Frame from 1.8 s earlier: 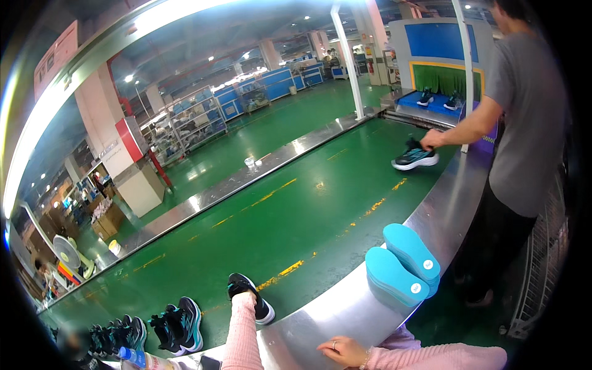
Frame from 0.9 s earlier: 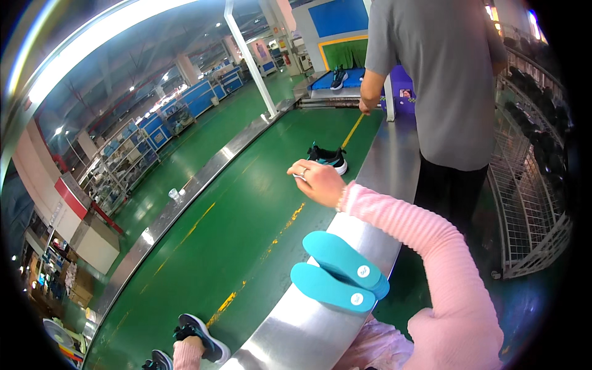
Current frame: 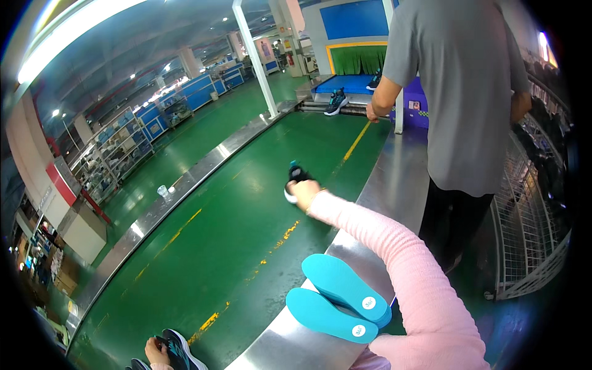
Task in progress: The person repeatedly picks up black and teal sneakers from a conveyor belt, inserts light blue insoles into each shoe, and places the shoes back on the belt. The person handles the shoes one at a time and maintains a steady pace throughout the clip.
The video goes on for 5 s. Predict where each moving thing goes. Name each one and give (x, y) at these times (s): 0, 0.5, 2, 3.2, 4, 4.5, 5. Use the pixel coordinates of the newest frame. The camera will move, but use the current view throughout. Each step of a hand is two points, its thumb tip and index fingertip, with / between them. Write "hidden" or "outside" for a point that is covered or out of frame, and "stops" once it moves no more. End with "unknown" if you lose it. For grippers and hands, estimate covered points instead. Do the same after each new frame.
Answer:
black and teal sneaker: (182, 351) (180, 352) outside stops
black and teal sneaker: (298, 182) (179, 335) (193, 344) (190, 341) (182, 356) (171, 362) (173, 356)
light blue insole: (345, 286) (345, 286) (207, 351) hidden hidden hidden hidden
left hand: (164, 346)/(156, 338) (147, 344)/(147, 345) (174, 330)/(171, 327) (171, 333)/(173, 333) (186, 366)/(180, 359) outside/(164, 361) (145, 351)/(153, 348)
right hand: (297, 192)/(296, 188) (202, 355)/(185, 341) (202, 353)/(210, 351) (191, 338)/(193, 334) outside outside outside

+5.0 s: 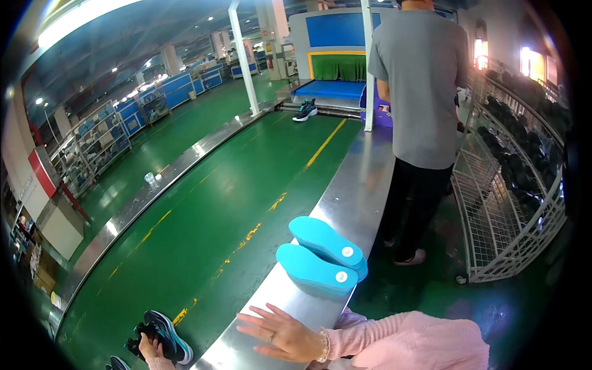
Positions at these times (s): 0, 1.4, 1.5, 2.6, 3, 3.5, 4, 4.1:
black and teal sneaker: (168, 338) (160, 346) stops
black and teal sneaker: (304, 111) (304, 111) (304, 111) (304, 111) (299, 163) (298, 163) (220, 266) (229, 257)
right hand: (262, 347)/(247, 326) (297, 349)/(282, 340) (297, 350)/(282, 340) (295, 191)/(291, 202) (317, 166)/(314, 159) (299, 170)/(295, 165) (252, 304)/(229, 293) (302, 262)/(281, 248)

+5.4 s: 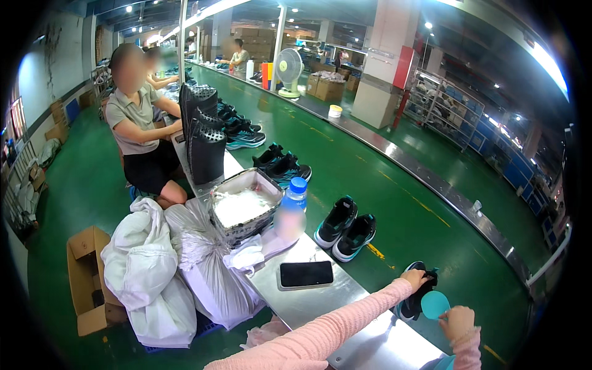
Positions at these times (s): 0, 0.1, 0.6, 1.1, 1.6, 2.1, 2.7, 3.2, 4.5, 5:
black and teal sneaker: (416, 290) (415, 289) (411, 285) (407, 283) (427, 286) (411, 286) (424, 293) (418, 290) (433, 288) (433, 288)
left hand: (430, 276)/(422, 277) (428, 275)/(421, 275) (414, 278)/(416, 269) (405, 273)/(408, 266) (413, 274)/(416, 258) (393, 290)/(396, 278) (401, 283)/(395, 275) (397, 272)/(412, 252) (149, 198)/(151, 194) (212, 224)/(210, 220)
right hand: (441, 324)/(445, 319) (434, 312)/(438, 309) (419, 289)/(419, 289) (399, 278)/(399, 276) (410, 306)/(412, 300) (386, 364)/(385, 361) (383, 360)/(382, 356) (370, 369)/(373, 361) (484, 365)/(495, 353) unknown

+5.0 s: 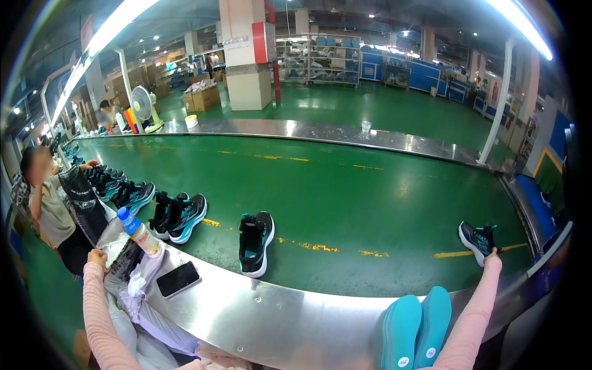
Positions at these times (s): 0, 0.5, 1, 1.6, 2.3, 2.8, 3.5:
black and teal sneaker: (478, 241) (393, 240) (299, 250) (299, 250) (303, 252) (309, 257) (295, 249)
light blue insole: (433, 326) (433, 326) (433, 326) (445, 316) (329, 254) (337, 257) hidden
left hand: (105, 258)/(104, 256) (245, 267)/(236, 242) (270, 263)/(263, 247) (303, 262)/(294, 244) (298, 225)/(290, 225) (308, 231)/(297, 236) (292, 237)/(292, 233)
right hand: (488, 262)/(495, 247) (398, 248)/(405, 256) (337, 302)/(334, 271) (435, 332)/(461, 311) (321, 249)/(319, 257) (329, 257)/(333, 259) (293, 247)/(297, 247)

